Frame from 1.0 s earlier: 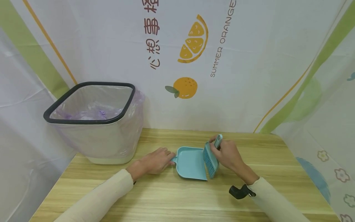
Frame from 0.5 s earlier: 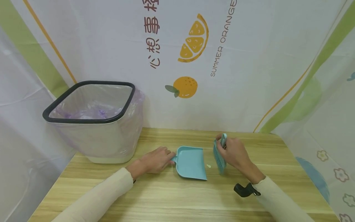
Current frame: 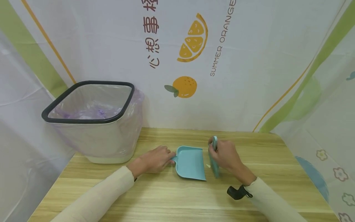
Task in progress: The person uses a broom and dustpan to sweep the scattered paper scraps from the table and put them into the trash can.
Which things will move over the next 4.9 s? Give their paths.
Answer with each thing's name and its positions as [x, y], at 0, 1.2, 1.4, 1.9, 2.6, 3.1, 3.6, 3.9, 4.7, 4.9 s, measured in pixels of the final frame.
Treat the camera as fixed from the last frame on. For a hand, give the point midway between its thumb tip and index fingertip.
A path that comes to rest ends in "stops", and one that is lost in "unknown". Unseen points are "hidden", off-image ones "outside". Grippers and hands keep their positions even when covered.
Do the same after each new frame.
light blue dustpan: [190, 163] [191, 157] [190, 152] [186, 136] [173, 119] [153, 105] [120, 99] [102, 98] [91, 97] [91, 94]
small yellow paper scrap: [209, 166] [200, 157] [200, 152] [198, 136] [187, 117] [168, 102] [134, 96] [116, 94] hidden hidden
left hand: [170, 162] [170, 155] [169, 150] [161, 137] [147, 119] [126, 108] [91, 105] [72, 105] [61, 100] [60, 98]

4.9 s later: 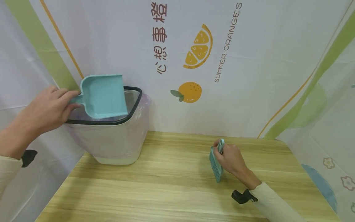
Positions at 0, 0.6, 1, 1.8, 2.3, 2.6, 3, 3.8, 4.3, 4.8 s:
light blue dustpan: [103, 97] [105, 95] [107, 92] [170, 115] [192, 141] [194, 155] [193, 165] [195, 168] stops
left hand: [75, 100] [76, 99] [78, 97] [143, 117] [167, 140] [171, 152] [172, 162] [175, 165] stops
right hand: [212, 147] [212, 148] [212, 148] [212, 148] [213, 148] [213, 148] [213, 148] [219, 146] [220, 152] [216, 163]

